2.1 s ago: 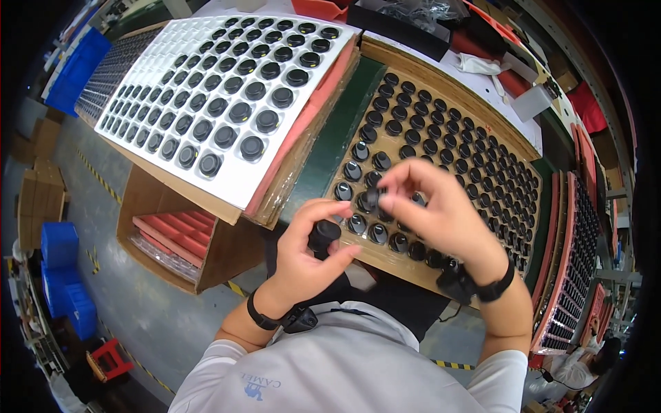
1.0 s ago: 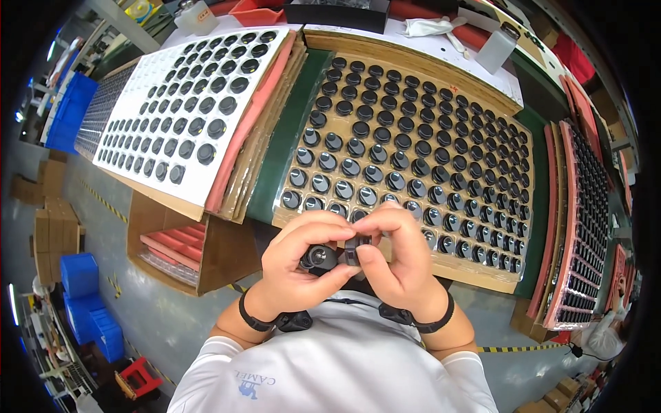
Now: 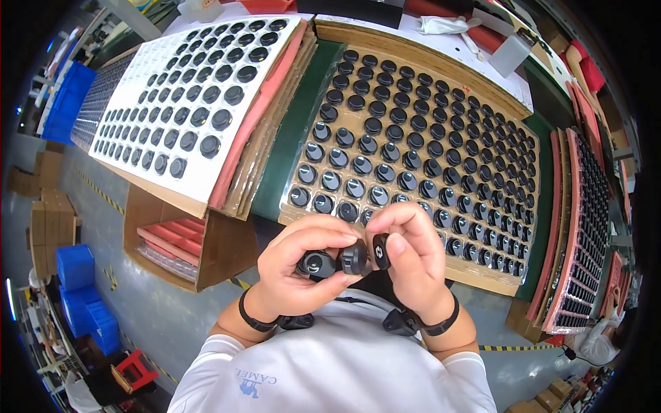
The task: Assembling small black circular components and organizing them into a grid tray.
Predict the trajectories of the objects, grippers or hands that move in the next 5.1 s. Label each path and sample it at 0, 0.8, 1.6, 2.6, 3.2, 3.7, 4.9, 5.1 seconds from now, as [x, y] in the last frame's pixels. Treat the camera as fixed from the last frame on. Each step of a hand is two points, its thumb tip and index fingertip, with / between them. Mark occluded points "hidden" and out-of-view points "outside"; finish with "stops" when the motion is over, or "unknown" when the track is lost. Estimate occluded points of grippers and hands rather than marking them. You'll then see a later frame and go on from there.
black cap with white logo: [381, 251] [343, 183] [351, 118] stops
round black base: [353, 258] [331, 182] [351, 121] stops
black cap with white logo: [317, 264] [306, 209] [310, 193] [356, 205] [406, 243] [420, 270] [385, 257] [386, 258]
round black base: [373, 126] [373, 126] [373, 126] [351, 210] [364, 249] [366, 310] [377, 268] [376, 268]
left hand: [349, 273]/[349, 236] [320, 222]/[319, 192] [304, 199]/[305, 174] [334, 230]/[329, 196] [361, 271]/[366, 230] [371, 334]/[363, 291] [381, 264]/[388, 263] [382, 274]/[391, 267]
right hand: [379, 245]/[374, 213] [353, 190]/[352, 168] [316, 171]/[327, 165] [360, 200]/[356, 194] [425, 236]/[391, 225] [443, 263]/[405, 253] [398, 266]/[378, 248] [406, 257]/[381, 248]

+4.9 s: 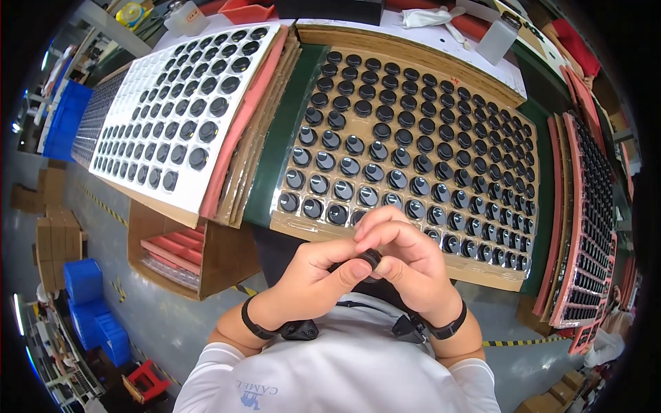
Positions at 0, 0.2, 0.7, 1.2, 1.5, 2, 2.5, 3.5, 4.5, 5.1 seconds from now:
black cap with white logo: [370, 259] [372, 260] [368, 256] [410, 239] [397, 254] [372, 256] [372, 257] [362, 251] [366, 125] [359, 125]
round black base: [366, 271] [365, 270] [363, 268] [364, 258] [360, 254] [360, 258] [360, 260] [349, 254] [363, 128] [359, 128]
black cap with white logo: hidden hidden hidden [335, 256] [331, 256] [329, 267] [329, 270] [317, 263] [307, 220] [323, 198]
left hand: [365, 266]/[377, 264] [367, 277]/[380, 269] [363, 270]/[378, 258] [369, 275]/[374, 233] [364, 273]/[359, 235] [360, 276]/[357, 237] [359, 281]/[358, 242] [348, 270]/[348, 229] [292, 214]/[314, 187] [306, 217]/[312, 175]
right hand: [381, 268]/[362, 250] [390, 258]/[366, 250] [383, 261]/[364, 243] [432, 237]/[403, 223] [406, 253]/[397, 229] [370, 258]/[374, 231] [382, 257]/[379, 230] [361, 267]/[363, 228] [369, 124]/[377, 117] [328, 207]/[328, 188]

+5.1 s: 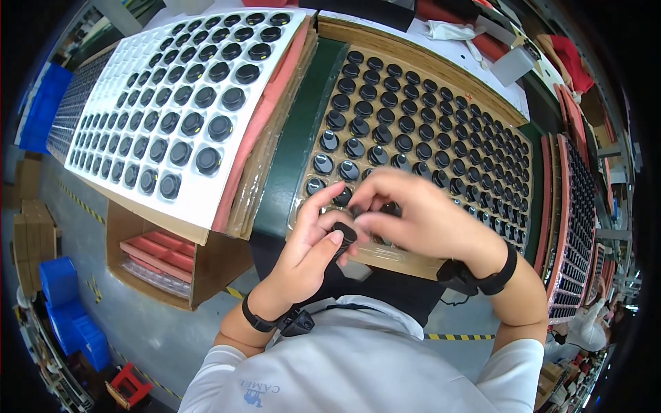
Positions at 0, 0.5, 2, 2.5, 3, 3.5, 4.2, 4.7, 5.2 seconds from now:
black cap with white logo: [356, 214] [409, 140] [439, 272] [426, 275] [411, 271] [413, 187] [404, 141] stops
round black base: [404, 142] [403, 144] [407, 277] [409, 279] [400, 273] [406, 188] [405, 160] [405, 145] [405, 145]
black cap with white logo: [344, 234] [330, 244] [385, 282] [387, 285] [377, 276] [365, 247] [360, 240] [369, 245] [427, 149]
left hand: [336, 233]/[339, 186] [341, 251]/[357, 227] [409, 294]/[413, 259] [412, 295]/[417, 259] [405, 291]/[403, 250] [368, 256]/[375, 215] [351, 250]/[359, 192] [360, 255]/[369, 194] [349, 258]/[378, 218]
right hand: [363, 224]/[362, 203] [419, 147]/[417, 131] [441, 273]/[436, 250] [443, 276]/[434, 253] [413, 292]/[422, 253] [417, 206]/[417, 179] [392, 182]/[393, 169] [381, 253]/[374, 233] [431, 160]/[427, 143]

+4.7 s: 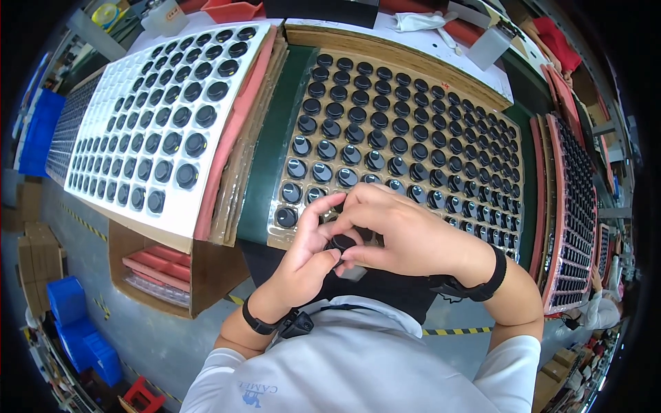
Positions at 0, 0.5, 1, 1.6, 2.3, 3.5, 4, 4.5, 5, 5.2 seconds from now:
black cap with white logo: [343, 244] [401, 143] [393, 180] [405, 255] [414, 270] [387, 273] [390, 233] [399, 144] stops
round black base: [399, 146] [398, 146] [384, 180] [367, 260] [381, 276] [371, 275] [379, 232] [397, 146] stops
black cap with white logo: hidden [330, 250] [319, 251] [339, 262] [349, 285] [339, 282] [341, 259] [326, 256] [332, 253] [350, 230]
left hand: [335, 254]/[341, 193] [325, 257]/[350, 216] [344, 254]/[345, 225] [375, 284]/[369, 244] [384, 288]/[389, 263] [378, 287]/[376, 254] [364, 272]/[360, 224] [305, 253]/[337, 207] [305, 254]/[315, 179] [306, 254]/[323, 187]
right hand: [355, 251]/[345, 232] [406, 153]/[400, 137] [406, 180]/[403, 158] [418, 254]/[395, 242] [402, 291]/[401, 256] [396, 286]/[397, 251] [398, 248]/[397, 225] [405, 145]/[411, 137] [340, 259]/[338, 242] [357, 243]/[354, 222]

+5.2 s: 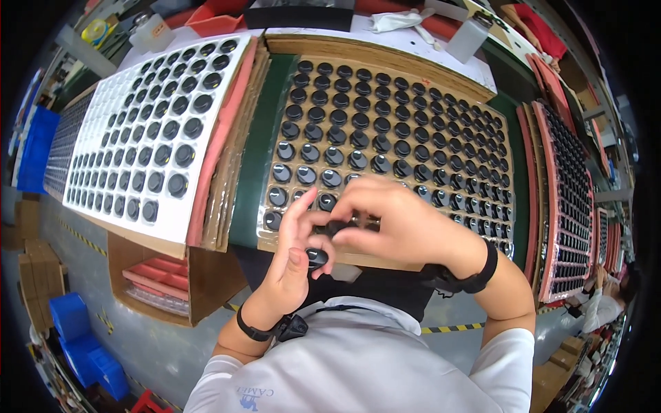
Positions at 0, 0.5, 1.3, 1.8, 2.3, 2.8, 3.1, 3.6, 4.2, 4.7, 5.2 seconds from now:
black cap with white logo: [337, 228] [351, 235] [375, 246] [416, 249] [434, 253] [436, 260] [411, 260] [411, 265] [419, 259] [404, 258] [416, 146]
round black base: [402, 149] [388, 179] [354, 250] [356, 247] [384, 255] [390, 258] [396, 264] [398, 268] [396, 265] [393, 260] [411, 148]
black cap with white logo: [316, 257] [299, 256] [328, 264] [339, 265] [350, 266] [362, 266] [366, 279] [365, 279] [360, 274] [358, 269] [355, 258]
left hand: [291, 251]/[310, 188] [285, 242]/[308, 211] [353, 261]/[343, 234] [358, 268]/[344, 220] [390, 275]/[382, 233] [397, 277]/[392, 239] [402, 278]/[395, 248] [400, 279]/[396, 248] [398, 282]/[393, 245] [399, 284]/[390, 241] [348, 243]/[369, 209]
right hand: [345, 240]/[341, 220] [398, 146]/[399, 134] [370, 256]/[379, 239] [427, 233]/[408, 230] [452, 232]/[427, 239] [456, 256]/[428, 246] [409, 261]/[408, 242] [415, 264]/[412, 242] [424, 260]/[412, 228] [399, 275]/[405, 247] [420, 152]/[423, 140]

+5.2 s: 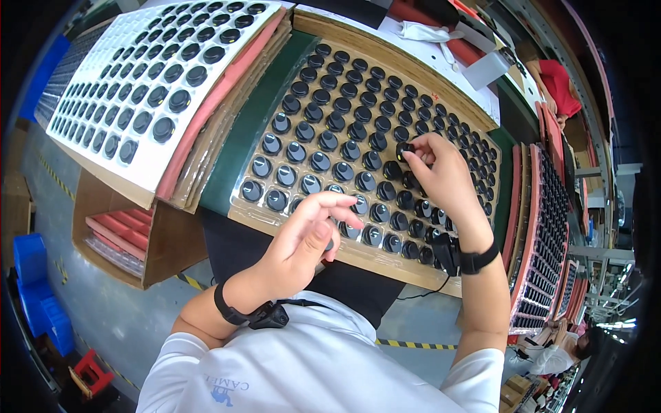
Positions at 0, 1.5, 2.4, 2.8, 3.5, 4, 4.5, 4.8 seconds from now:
black cap with white logo: [327, 245] [416, 160] [383, 254] [408, 249] [398, 263] [376, 264] [375, 254] [419, 172]
round black base: hidden [413, 161] [355, 254] [364, 252] [367, 262] [364, 264] [364, 254] [412, 174]
black cap with white logo: hidden [318, 248] [323, 255] [328, 252] [327, 264] [326, 263] [327, 259] hidden
left hand: [325, 226]/[351, 198] [314, 243]/[338, 214] [352, 269]/[361, 234] [365, 274]/[364, 235] [364, 281]/[368, 243] [362, 279]/[368, 243] [367, 276]/[367, 231] [338, 248]/[358, 214]
right hand: [411, 158]/[416, 148] [415, 162]/[419, 151] [388, 260]/[378, 238] [423, 251]/[398, 228] [400, 264]/[399, 241] [387, 272]/[390, 238] [372, 270]/[382, 243] [422, 181]/[428, 169]

